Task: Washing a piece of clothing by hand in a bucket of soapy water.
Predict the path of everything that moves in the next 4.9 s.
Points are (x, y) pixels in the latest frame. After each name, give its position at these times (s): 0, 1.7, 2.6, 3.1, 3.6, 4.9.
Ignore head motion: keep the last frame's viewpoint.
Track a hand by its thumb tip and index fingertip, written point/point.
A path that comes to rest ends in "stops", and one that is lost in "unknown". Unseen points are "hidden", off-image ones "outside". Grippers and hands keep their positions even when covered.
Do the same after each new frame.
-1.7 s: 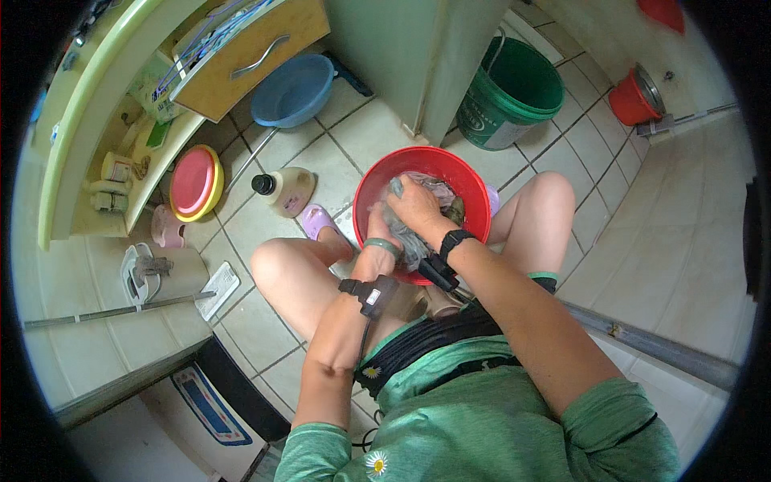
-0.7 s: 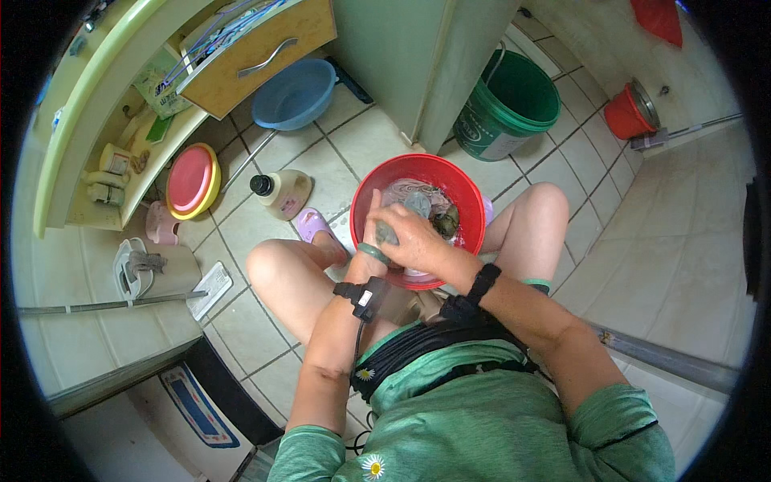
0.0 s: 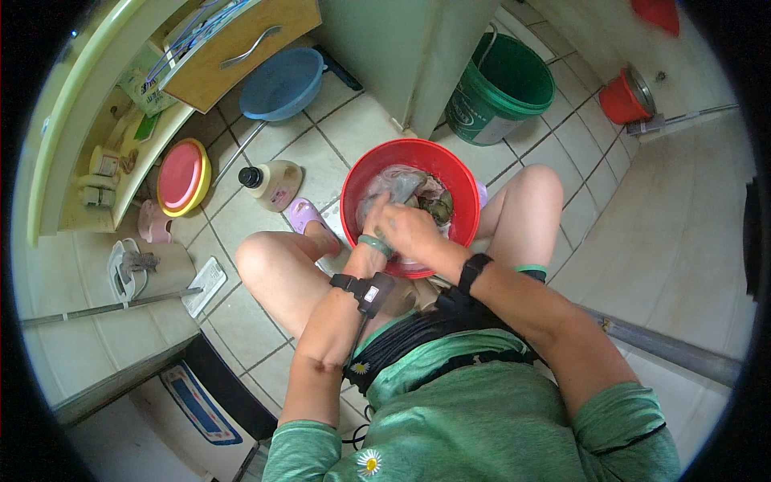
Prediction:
gray cloth garment: (395, 193) (398, 220) (394, 228) (405, 225) (405, 233) (406, 217)
left hand: (382, 191)/(400, 197) (437, 237)/(431, 221) (375, 188)/(392, 189) (383, 202)/(372, 200) (384, 211)/(394, 214) (378, 179)/(387, 176)
right hand: (382, 213)/(391, 215) (407, 209)/(410, 191) (385, 210)/(389, 206) (411, 210)/(406, 197) (407, 210)/(407, 213) (412, 199)/(409, 199)

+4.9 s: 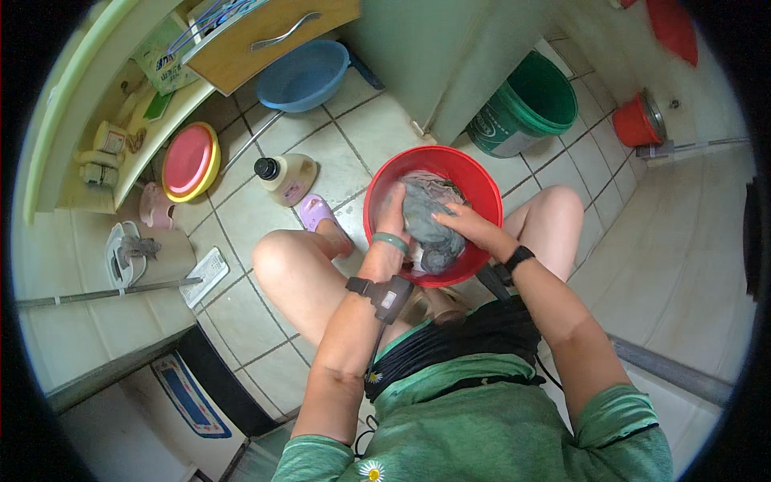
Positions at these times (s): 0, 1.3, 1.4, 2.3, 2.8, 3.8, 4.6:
gray cloth garment: (426, 224) (426, 220) (424, 223) (437, 202) (459, 157) (467, 171) (472, 158)
left hand: (402, 184)/(411, 181) (399, 191)/(413, 193) (398, 190)/(415, 191) (418, 194)/(418, 191) (404, 152)/(397, 154) (398, 227)/(382, 206) (365, 152)/(375, 122)
right hand: (435, 207)/(430, 206) (427, 199)/(428, 192) (421, 206)/(422, 199) (458, 179)/(451, 166) (508, 123)/(489, 109) (541, 107)/(529, 93) (556, 131)/(543, 123)

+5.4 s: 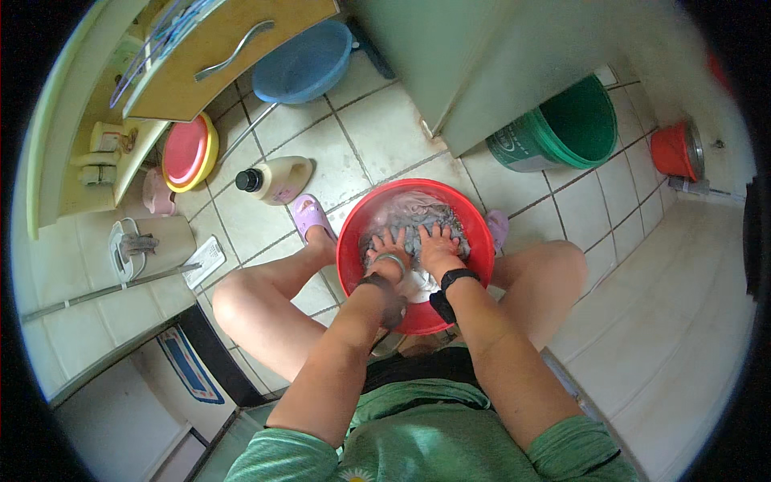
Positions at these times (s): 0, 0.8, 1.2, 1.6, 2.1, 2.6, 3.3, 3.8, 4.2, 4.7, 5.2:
gray cloth garment: (413, 231) (416, 239) (438, 261) (415, 237) (413, 237) (417, 234) (392, 236) (408, 236) (406, 240) (397, 243) (397, 245)
left hand: (414, 259)/(400, 227) (407, 227)/(407, 223) (430, 250)/(436, 230) (408, 234)/(399, 204) (408, 262)/(405, 255) (410, 227)/(402, 219) (404, 244)/(426, 241) (418, 237)/(437, 232) (408, 240)/(425, 235) (404, 240)/(425, 240) (413, 244)/(430, 245)
right hand: (426, 246)/(423, 226) (428, 226)/(427, 216) (449, 258)/(431, 232) (426, 243)/(427, 210) (412, 245)/(413, 241) (424, 228)/(420, 216) (416, 250)/(419, 236) (427, 246)/(440, 247) (424, 243)/(437, 241) (411, 273)/(425, 268) (417, 248)/(427, 244)

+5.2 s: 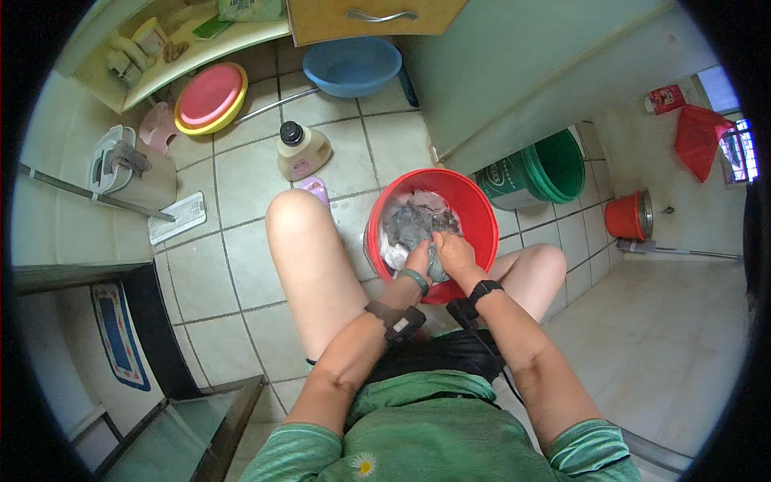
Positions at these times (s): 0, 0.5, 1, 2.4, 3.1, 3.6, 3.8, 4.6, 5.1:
gray cloth garment: (413, 229) (429, 229) (417, 231) (452, 223) (418, 236) (430, 235) (428, 236) (434, 241) (421, 237)
left hand: (425, 232)/(439, 236) (446, 236)/(451, 233) (418, 220)/(429, 221) (435, 224)/(434, 235) (409, 221)/(428, 226) (424, 217)/(443, 228) (411, 216)/(432, 223) (424, 212)/(435, 212) (413, 215)/(438, 225)
right hand: (435, 231)/(440, 232) (445, 231)/(447, 217) (422, 234)/(432, 235) (468, 203)/(461, 206) (418, 244)/(420, 249) (452, 214)/(450, 215) (418, 257)/(422, 257) (443, 222)/(425, 230) (415, 261)/(419, 257)

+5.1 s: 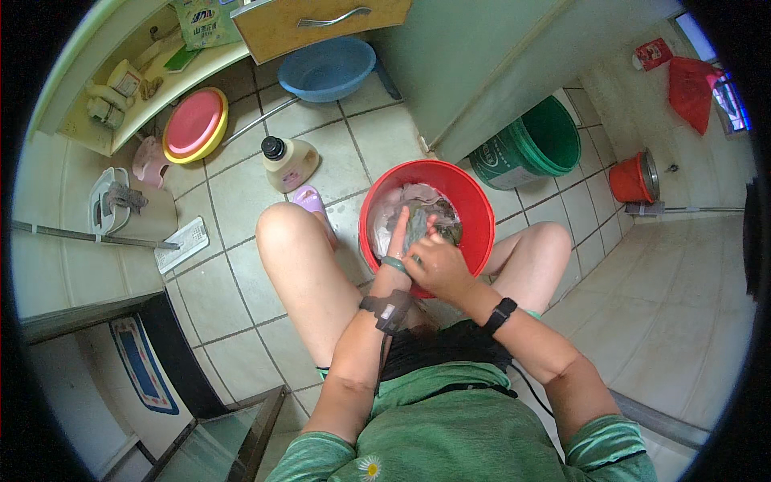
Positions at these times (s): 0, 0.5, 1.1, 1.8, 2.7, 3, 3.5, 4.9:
gray cloth garment: (417, 229) (437, 231) (433, 240) (420, 239) (446, 229) (416, 233) (424, 209) (416, 219)
left hand: (407, 208)/(434, 215) (414, 231)/(432, 234) (449, 241)/(447, 229) (399, 212)/(413, 215) (413, 196)/(431, 200) (404, 216)/(415, 214) (400, 189)/(398, 184) (414, 210)/(408, 215)
right hand: (412, 255)/(416, 251) (416, 247)/(423, 246) (435, 221)/(442, 207) (412, 243)/(415, 236) (455, 220)/(451, 192) (405, 260)/(410, 234) (435, 194)/(440, 170) (434, 226)/(431, 204)

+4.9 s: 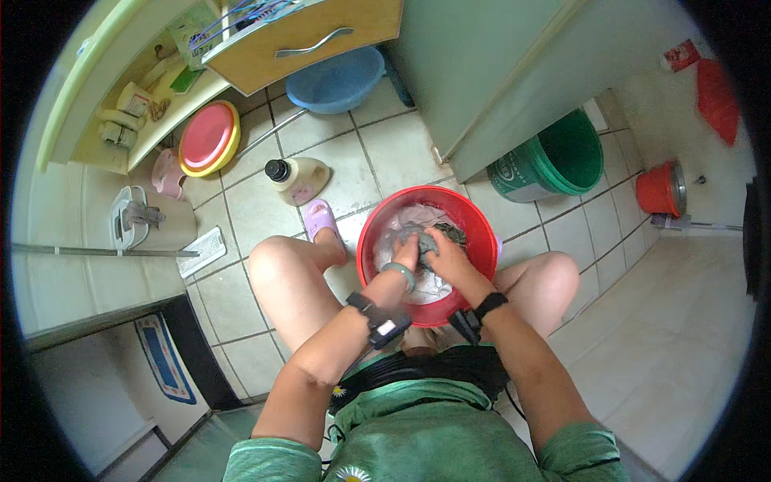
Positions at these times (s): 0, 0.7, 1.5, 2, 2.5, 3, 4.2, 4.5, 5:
gray cloth garment: (418, 241) (422, 258) (417, 244) (414, 247) (418, 261) (415, 268) (408, 248) (423, 248) (442, 264)
left hand: (418, 231)/(413, 234) (415, 238)/(431, 238) (421, 229)/(443, 242) (428, 239)/(422, 232) (404, 222)/(423, 227) (401, 232)/(416, 237) (404, 240)/(419, 239) (420, 239)/(436, 240) (436, 243)/(444, 252)
right hand: (433, 252)/(432, 228) (424, 258)/(436, 252) (418, 270)/(421, 265) (427, 230)/(434, 221) (409, 254)/(414, 245) (407, 256)/(416, 254) (412, 247)/(421, 251) (438, 244)/(442, 235) (447, 272)/(445, 252)

